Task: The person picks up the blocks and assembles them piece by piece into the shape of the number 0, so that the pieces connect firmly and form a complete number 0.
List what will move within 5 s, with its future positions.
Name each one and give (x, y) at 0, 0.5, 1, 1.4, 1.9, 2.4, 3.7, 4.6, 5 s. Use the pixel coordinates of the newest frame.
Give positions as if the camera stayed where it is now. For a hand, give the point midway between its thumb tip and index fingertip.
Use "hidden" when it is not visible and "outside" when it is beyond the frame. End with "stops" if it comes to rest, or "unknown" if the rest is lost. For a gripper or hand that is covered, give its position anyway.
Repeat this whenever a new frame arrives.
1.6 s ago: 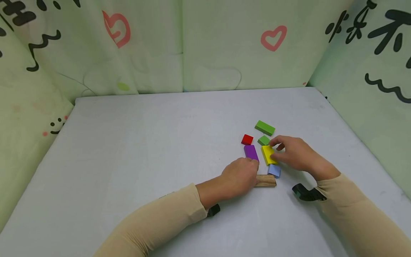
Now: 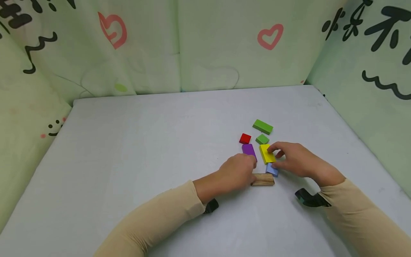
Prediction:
purple rectangular block: (249, 152) (250, 154) (250, 154) (250, 154) (248, 154) (243, 153) (240, 154) stops
left hand: (259, 173) (252, 152) (253, 153) (254, 152) (252, 151) (247, 151) (244, 151) stops

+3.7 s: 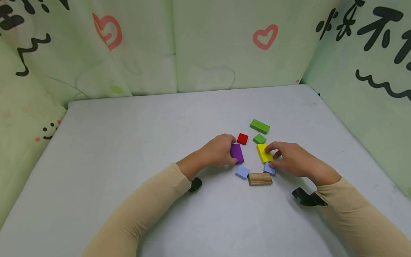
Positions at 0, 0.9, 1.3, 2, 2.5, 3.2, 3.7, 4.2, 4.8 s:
left hand: (241, 151) (241, 152) (241, 153) (242, 153) (242, 153) (242, 153) (242, 153) (242, 148) (244, 136)

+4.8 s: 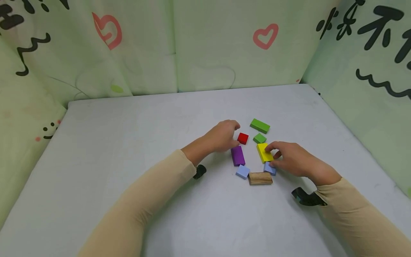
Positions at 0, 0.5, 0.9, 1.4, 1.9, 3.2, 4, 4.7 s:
left hand: (244, 136) (248, 134) (250, 135) (253, 136) (250, 135) (243, 136) (241, 138) (240, 138)

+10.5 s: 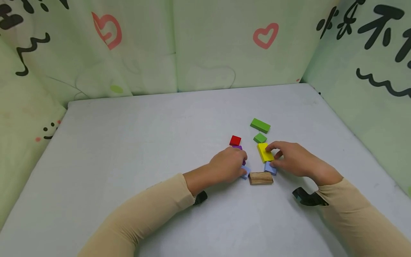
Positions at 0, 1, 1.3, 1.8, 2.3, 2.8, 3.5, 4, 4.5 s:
long green rectangular block: (260, 126) (260, 126) (260, 126) (259, 126) (259, 126) (257, 125) (249, 128) (247, 130) (245, 132)
right hand: (271, 158) (268, 134) (266, 126) (264, 124) (263, 124) (261, 123) (252, 126) (251, 129) (249, 130)

